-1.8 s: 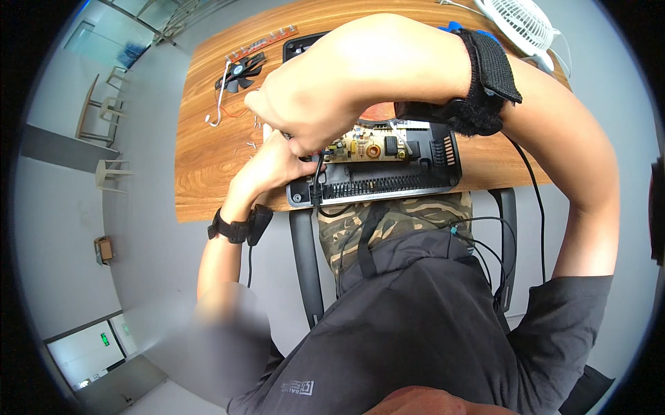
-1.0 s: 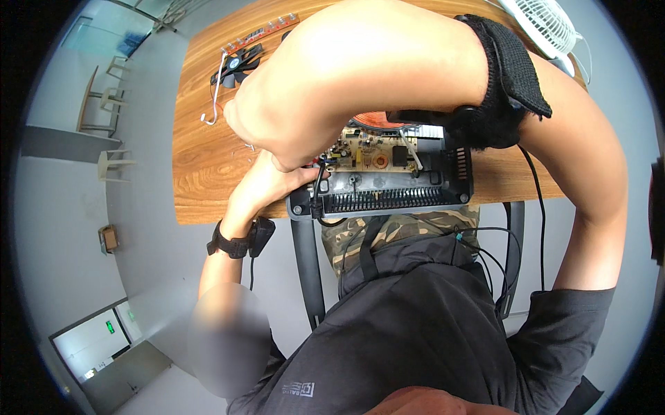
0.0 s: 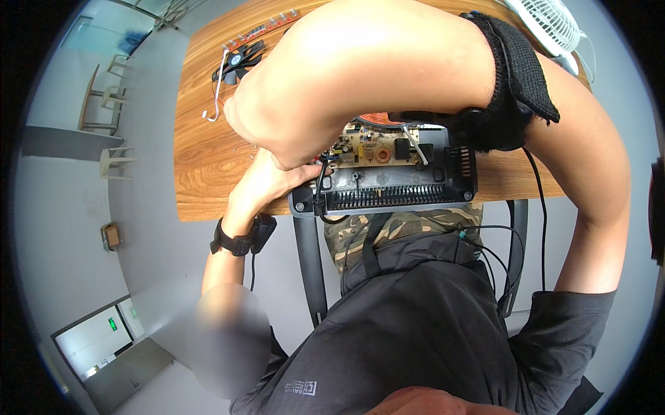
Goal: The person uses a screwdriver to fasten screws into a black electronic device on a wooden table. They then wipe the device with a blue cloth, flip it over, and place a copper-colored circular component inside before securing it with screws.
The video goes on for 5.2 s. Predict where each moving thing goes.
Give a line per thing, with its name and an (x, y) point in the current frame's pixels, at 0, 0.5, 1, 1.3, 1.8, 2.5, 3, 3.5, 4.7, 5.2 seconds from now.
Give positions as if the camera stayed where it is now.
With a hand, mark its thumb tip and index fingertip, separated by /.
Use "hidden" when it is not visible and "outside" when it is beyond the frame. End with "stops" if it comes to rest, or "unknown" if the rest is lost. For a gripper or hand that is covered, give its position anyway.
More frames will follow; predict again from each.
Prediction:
left hand: (322, 167)/(316, 145) (327, 179)/(321, 159) (323, 177)/(323, 161) (326, 175)/(326, 160) (323, 173)/(325, 158) (319, 168)/(315, 152) (321, 163)/(319, 131) (322, 167)/(317, 131) (317, 162)/(321, 133) (316, 162)/(318, 127)
right hand: (297, 168)/(346, 109) (290, 156)/(302, 132) (295, 136)/(295, 136) (306, 134)/(297, 135) (310, 145)/(301, 137) (304, 177)/(296, 157) (304, 146)/(302, 133) (297, 156)/(304, 151) (296, 141)/(307, 129) (281, 150)/(292, 132)

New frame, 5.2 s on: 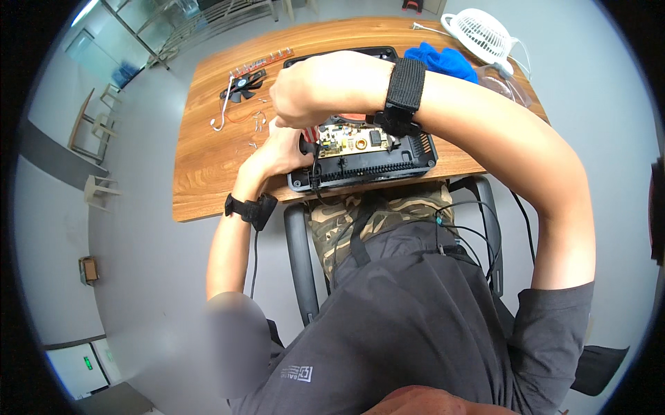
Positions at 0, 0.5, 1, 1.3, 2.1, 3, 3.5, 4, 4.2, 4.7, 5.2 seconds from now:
red and black screwdriver: (309, 135) (307, 139) (308, 139) (308, 140) (312, 133) (310, 136) (309, 134) (301, 85) (310, 83) (312, 90) (315, 91)
left hand: (309, 156)/(312, 129) (303, 161)/(309, 128) (307, 157)/(309, 137) (308, 157)/(309, 135) (227, 148)/(227, 140) (236, 152)/(231, 152) (239, 145)/(233, 145) (285, 130)/(279, 129) (299, 130)/(294, 128) (304, 130)/(300, 128) (305, 132)/(302, 130)
right hand: (296, 117)/(302, 112) (293, 118)/(300, 118) (309, 122)/(308, 116) (305, 132)/(312, 126) (303, 128)/(310, 112) (302, 127)/(304, 116) (293, 135)/(303, 114) (287, 78)/(316, 54) (298, 74)/(326, 52) (301, 80)/(328, 59) (307, 81)/(335, 60)

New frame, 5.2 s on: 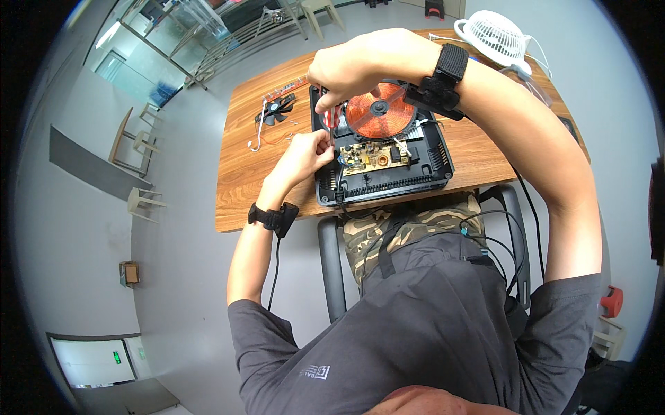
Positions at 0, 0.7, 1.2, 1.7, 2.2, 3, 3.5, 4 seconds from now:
left hand: (332, 151)/(329, 149) (336, 144)/(331, 145) (339, 146)/(336, 139) (340, 165)/(339, 144) stops
right hand: (323, 108)/(346, 86) (326, 104)/(354, 82) (328, 105)/(355, 84) (328, 114)/(350, 95) (325, 117)/(346, 98) (331, 113)/(331, 92) (318, 115)/(327, 106) (320, 117)/(324, 110)

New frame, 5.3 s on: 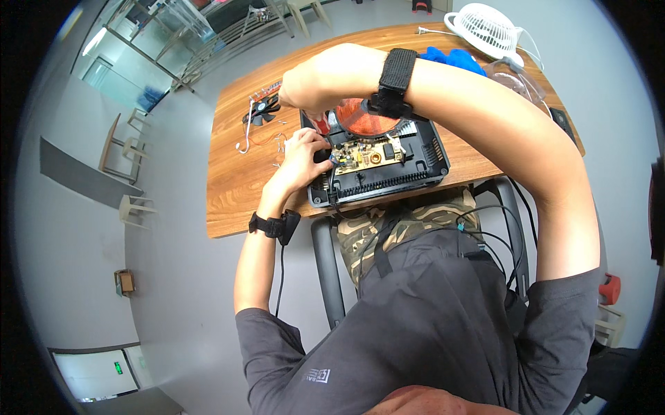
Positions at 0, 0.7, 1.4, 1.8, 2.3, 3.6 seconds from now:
right hand: (325, 112)/(313, 104) (315, 115)/(299, 113) (329, 117)/(321, 102) (313, 111)/(320, 103) (313, 114)/(319, 106) (316, 115)/(317, 112)

